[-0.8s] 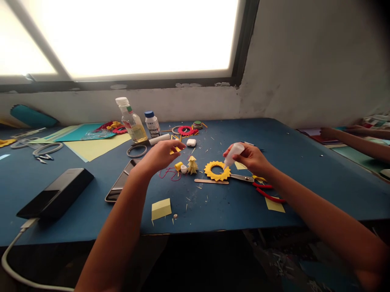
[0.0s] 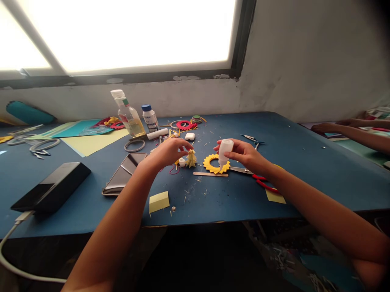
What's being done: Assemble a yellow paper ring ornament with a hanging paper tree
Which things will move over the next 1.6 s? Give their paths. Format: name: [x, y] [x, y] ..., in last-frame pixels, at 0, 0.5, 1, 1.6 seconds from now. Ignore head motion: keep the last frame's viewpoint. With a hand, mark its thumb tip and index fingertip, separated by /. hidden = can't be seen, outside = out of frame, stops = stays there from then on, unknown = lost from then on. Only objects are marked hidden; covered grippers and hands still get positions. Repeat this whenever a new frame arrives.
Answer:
right hand: [223, 154]/[217, 144] [225, 157]/[220, 149] [221, 158]/[220, 154] [221, 155]/[219, 147]

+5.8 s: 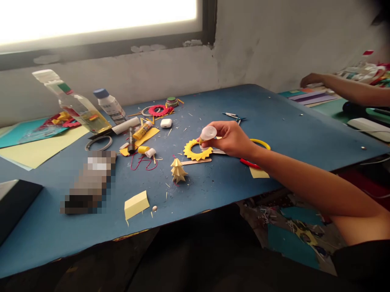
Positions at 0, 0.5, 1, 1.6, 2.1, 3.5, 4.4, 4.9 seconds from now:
small translucent glue bottle with yellow label: [208, 135] [206, 129] [207, 127] [199, 131] [202, 127] [197, 128] [200, 133] [199, 130]
right hand: [200, 147]/[200, 140] [201, 140]/[200, 130] [201, 133]/[196, 127] [194, 142]/[191, 127] [198, 138]/[194, 124] [198, 139]/[189, 124] [197, 138]/[196, 130] [199, 134]/[196, 125]

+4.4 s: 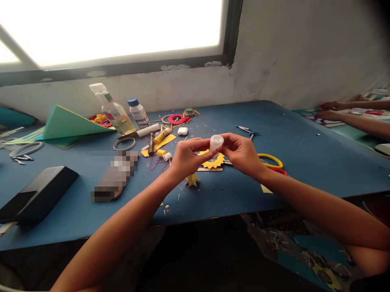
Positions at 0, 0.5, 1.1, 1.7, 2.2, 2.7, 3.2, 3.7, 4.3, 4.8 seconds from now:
left hand: [219, 153]/[218, 143] [219, 148]/[218, 141] [220, 151]/[217, 142] [219, 153]/[219, 148] [219, 149]/[216, 145] [222, 154]/[219, 140] [220, 154]/[220, 146] [218, 150]/[219, 148] [216, 145]/[213, 139] [223, 152]/[217, 153]
right hand: [214, 147]/[212, 141] [216, 145]/[213, 136] [215, 149]/[213, 133] [214, 149]/[211, 143] [215, 146]/[211, 140] [217, 149]/[211, 136] [213, 152]/[211, 141] [212, 147]/[213, 145] [219, 146]/[211, 132] [213, 150]/[209, 142]

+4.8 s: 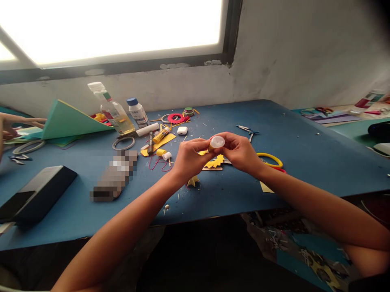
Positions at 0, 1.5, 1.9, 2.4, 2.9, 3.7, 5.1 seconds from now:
small translucent glue bottle with yellow label: [217, 144] [209, 140] [208, 143] [191, 131] [196, 136] [202, 139] [214, 140]
translucent glue nozzle cap: hidden hidden [211, 156] [204, 143] [207, 148] [210, 156] hidden
left hand: [223, 151]/[217, 153] [220, 146]/[219, 137] [220, 145]/[217, 141] [192, 118]/[194, 125] [197, 121]/[197, 129] [217, 137]/[209, 135] [220, 158]/[219, 141]
right hand: [213, 149]/[210, 142] [218, 141]/[216, 133] [216, 144]/[206, 138] [217, 143]/[209, 141] [213, 161]/[203, 145] [206, 160]/[204, 161] [210, 163]/[204, 162]

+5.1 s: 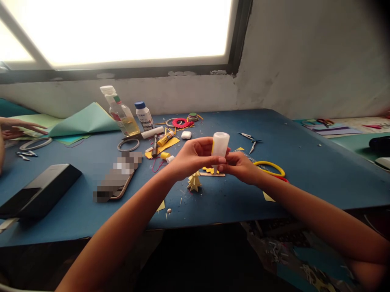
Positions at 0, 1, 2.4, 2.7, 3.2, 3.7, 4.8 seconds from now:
small translucent glue bottle with yellow label: [220, 146] [219, 141] [217, 139] [218, 140] [218, 142] [217, 142] [216, 137]
left hand: [227, 164]/[225, 148] [225, 161]/[221, 143] [221, 152]/[218, 140] [221, 154]/[219, 142] [220, 156]/[220, 142] [221, 154]/[219, 140] [223, 147]/[222, 139]
right hand: [216, 169]/[209, 167] [214, 170]/[209, 160] [213, 174]/[213, 160] [213, 177]/[213, 162] [212, 179]/[213, 164] [213, 175]/[212, 161] [217, 163]/[212, 152]

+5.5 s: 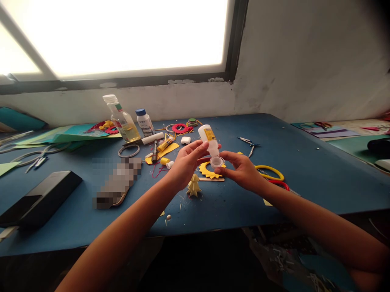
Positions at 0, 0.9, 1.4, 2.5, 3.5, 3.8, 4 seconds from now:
small translucent glue bottle with yellow label: [208, 138] [210, 142] [215, 146] [212, 149] [213, 148] [211, 149] [210, 151]
left hand: [208, 142]/[214, 145] [213, 148]/[213, 145] [221, 159]/[216, 145] [216, 154]/[214, 140] [216, 155]/[205, 141] [212, 149]/[206, 140] [210, 149]/[209, 138]
right hand: [213, 171]/[210, 161] [214, 169]/[210, 161] [214, 167]/[210, 161] [218, 166]/[209, 172] [221, 159]/[211, 170] stops

